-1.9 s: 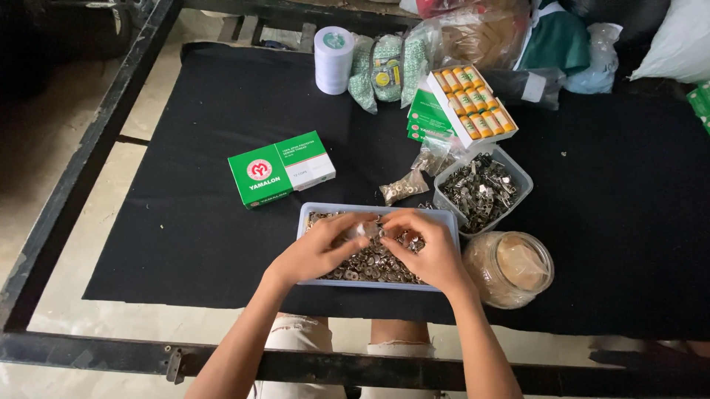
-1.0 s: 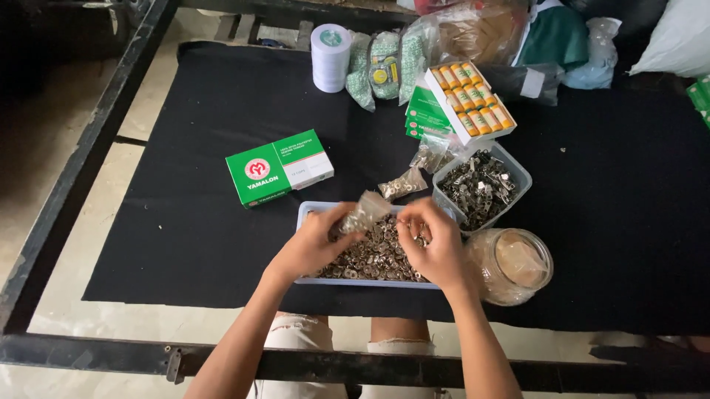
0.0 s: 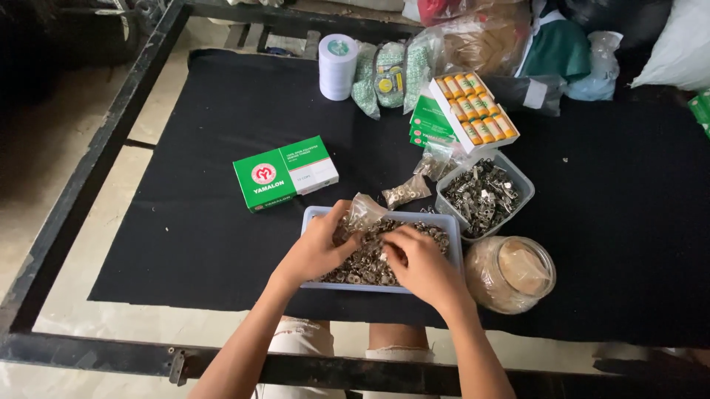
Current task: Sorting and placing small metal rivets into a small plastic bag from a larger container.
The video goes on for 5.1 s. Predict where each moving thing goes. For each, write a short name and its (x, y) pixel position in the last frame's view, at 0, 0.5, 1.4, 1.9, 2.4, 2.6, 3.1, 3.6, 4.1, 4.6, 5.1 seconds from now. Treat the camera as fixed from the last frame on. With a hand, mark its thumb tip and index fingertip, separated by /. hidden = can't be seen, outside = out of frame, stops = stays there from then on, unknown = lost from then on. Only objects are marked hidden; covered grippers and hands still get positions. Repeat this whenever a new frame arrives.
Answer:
small clear plastic bag of rivets: (359, 216) (362, 218) (352, 211) (355, 211) (364, 220) (364, 219) (363, 219) (358, 230) (359, 234) stops
left hand: (357, 235)/(360, 217) (357, 239)/(360, 219) (352, 230)/(360, 205) (348, 228)/(357, 208) (355, 235)/(361, 225) (355, 232)/(361, 228) (357, 232)/(368, 215) (373, 258)/(365, 233) (368, 251)/(351, 249) (369, 257)/(368, 240) (370, 254)/(372, 238)
right hand: (386, 248)/(380, 241) (366, 260)/(369, 244) (388, 245)/(375, 234) (400, 246)/(392, 235) (361, 270)/(375, 234) (366, 265)/(375, 239) (382, 254)/(376, 238) (389, 255)/(378, 232) (393, 255)/(378, 230) (387, 254)/(377, 231) (388, 244)/(380, 233)

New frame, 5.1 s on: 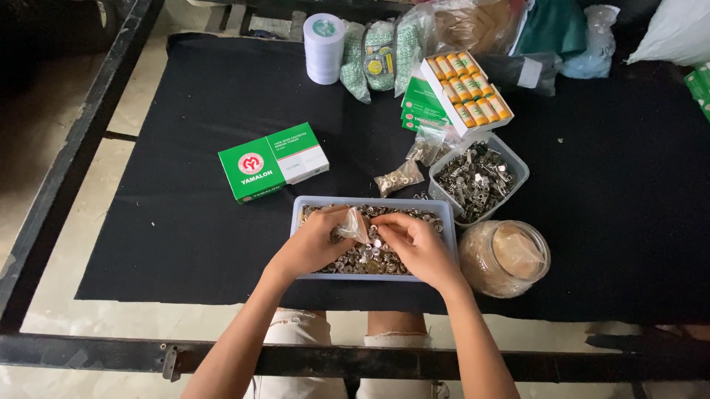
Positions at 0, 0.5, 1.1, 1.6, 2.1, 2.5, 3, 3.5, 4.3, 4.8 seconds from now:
left hand: (362, 244)/(364, 227) (363, 247)/(363, 234) (356, 232)/(360, 228) (355, 234)/(357, 228) (359, 235)/(359, 230) (364, 242)/(362, 228) (369, 247)/(374, 222) (360, 233)/(348, 220) (358, 233)/(358, 218) (360, 240)/(356, 222)
right hand: (380, 233)/(372, 221) (372, 245)/(368, 223) (387, 238)/(382, 208) (382, 228)/(379, 211) (377, 239)/(376, 226) (378, 234)/(376, 228) (367, 246)/(365, 236) (365, 260)/(373, 234) (390, 238)/(374, 218) (385, 236)/(374, 223)

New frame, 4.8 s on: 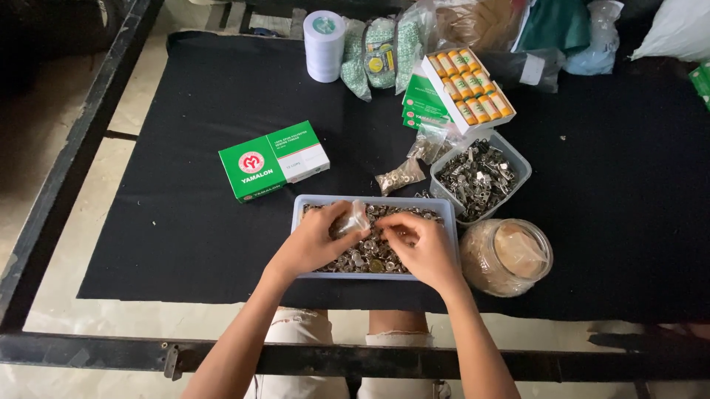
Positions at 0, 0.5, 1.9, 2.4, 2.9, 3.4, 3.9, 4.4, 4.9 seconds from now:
small clear plastic bag of rivets: (351, 221) (354, 225) (347, 214) (345, 213) (348, 225) (345, 223) (349, 233) (349, 233) (346, 244)
left hand: (361, 238)/(357, 220) (371, 245)/(364, 213) (359, 219)/(354, 229) (357, 223)/(359, 218) (359, 240)/(364, 223) (359, 239)/(362, 219) (360, 246)/(367, 229) (359, 246)/(365, 229) (367, 251)/(369, 237)
right hand: (385, 234)/(375, 222) (385, 227)/(380, 220) (368, 246)/(370, 227) (386, 236)/(372, 219) (383, 235)/(375, 218) (384, 240)/(374, 221) (380, 240)/(375, 223) (376, 244)/(371, 233) (372, 241)/(364, 225)

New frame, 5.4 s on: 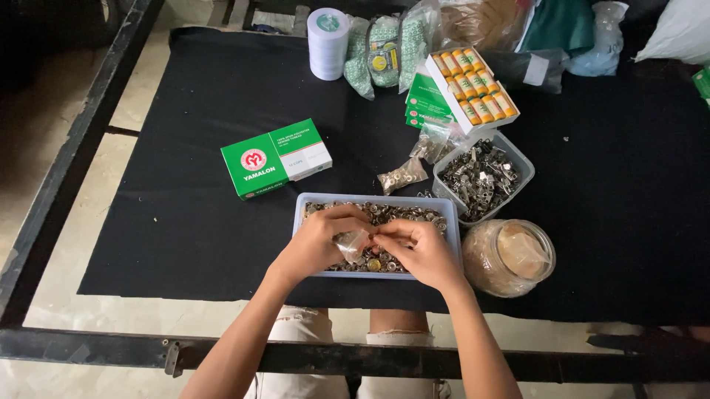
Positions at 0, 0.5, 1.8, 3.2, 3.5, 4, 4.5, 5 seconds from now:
small clear plastic bag of rivets: (352, 244) (352, 243) (339, 213) (349, 211) (349, 212) (345, 211) (345, 208) (358, 219)
left hand: (365, 246)/(373, 235) (366, 244)/(370, 234) (365, 229)/(356, 190) (359, 224)/(350, 211) (362, 227)/(354, 206) (363, 222)/(348, 223) (362, 222)/(348, 211) (358, 216)/(364, 223)
right hand: (374, 239)/(368, 233) (381, 228)/(376, 231) (374, 251)/(377, 245) (372, 258)/(375, 239) (381, 242)/(375, 232) (383, 233)/(384, 221) (383, 238)/(379, 227) (392, 226)/(393, 217)

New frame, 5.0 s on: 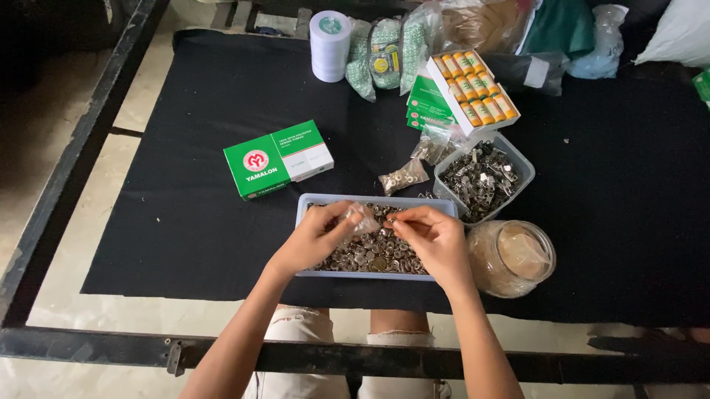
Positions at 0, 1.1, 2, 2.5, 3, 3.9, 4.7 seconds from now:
small clear plastic bag of rivets: (359, 219) (357, 203) (360, 210) (360, 210) (360, 217) (363, 237) (366, 238)
left hand: (360, 216)/(366, 223) (358, 218)/(347, 207) (365, 220)/(360, 220) (363, 223)/(358, 217) (365, 232)/(355, 224) (363, 248)/(367, 229) (364, 250)/(363, 235)
right hand: (394, 226)/(395, 217) (395, 234)/(385, 223) (389, 237)/(379, 220) (385, 239)/(379, 225) (375, 246)/(377, 238) (375, 245)/(375, 239) (373, 241)/(392, 246)

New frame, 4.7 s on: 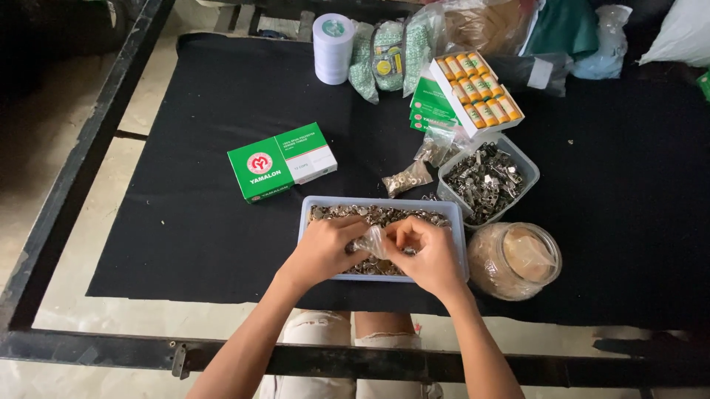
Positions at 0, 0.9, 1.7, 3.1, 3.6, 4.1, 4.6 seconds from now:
small clear plastic bag of rivets: (369, 241) (355, 215) (356, 220) (364, 233) (342, 200) (359, 215) (354, 209)
left hand: (368, 253)/(366, 237) (366, 229)/(352, 212) (374, 235)/(365, 206) (382, 258)/(381, 219) (361, 210)/(349, 213) (355, 217)/(370, 198) (350, 205)/(368, 194)
right hand: (376, 244)/(396, 248) (392, 240)/(392, 230) (396, 242)/(389, 236) (379, 252)/(379, 246) (388, 239)/(390, 226) (377, 256)/(376, 242) (387, 245)/(386, 231)

